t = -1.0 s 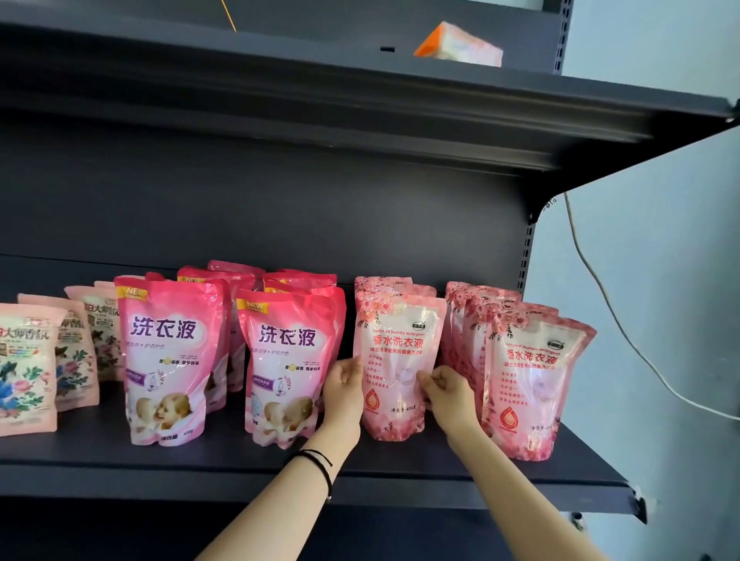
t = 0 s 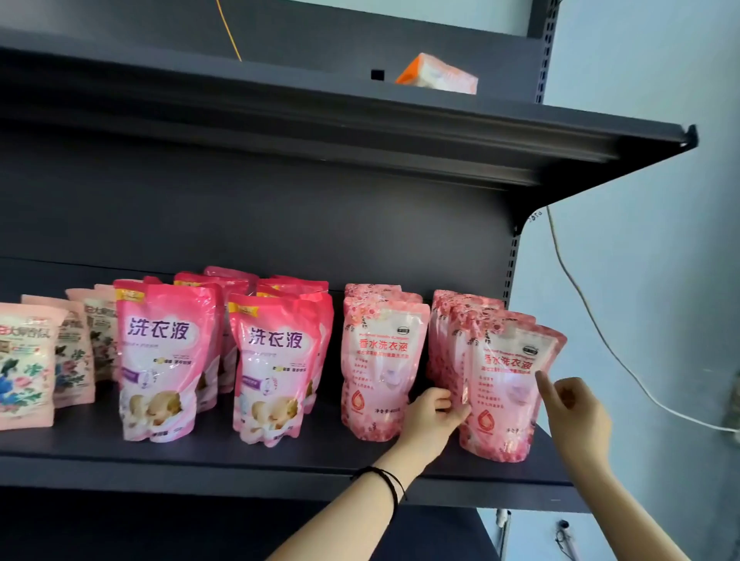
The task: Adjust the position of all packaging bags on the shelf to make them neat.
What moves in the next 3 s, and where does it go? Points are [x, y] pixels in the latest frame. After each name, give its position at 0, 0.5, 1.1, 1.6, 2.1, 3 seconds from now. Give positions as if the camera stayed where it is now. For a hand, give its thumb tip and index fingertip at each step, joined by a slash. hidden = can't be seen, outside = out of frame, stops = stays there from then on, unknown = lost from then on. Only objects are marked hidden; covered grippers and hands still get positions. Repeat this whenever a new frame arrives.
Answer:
left hand: [472, 407]/[453, 393] [495, 406]/[480, 387] [489, 418]/[478, 398] [483, 413]/[468, 392] [476, 430]/[465, 412] [446, 457]/[443, 424]
right hand: [540, 374]/[550, 403] [545, 335]/[529, 363] [529, 381]/[511, 390] [518, 377]/[502, 386] [493, 424]/[510, 414] [496, 426]/[542, 410]

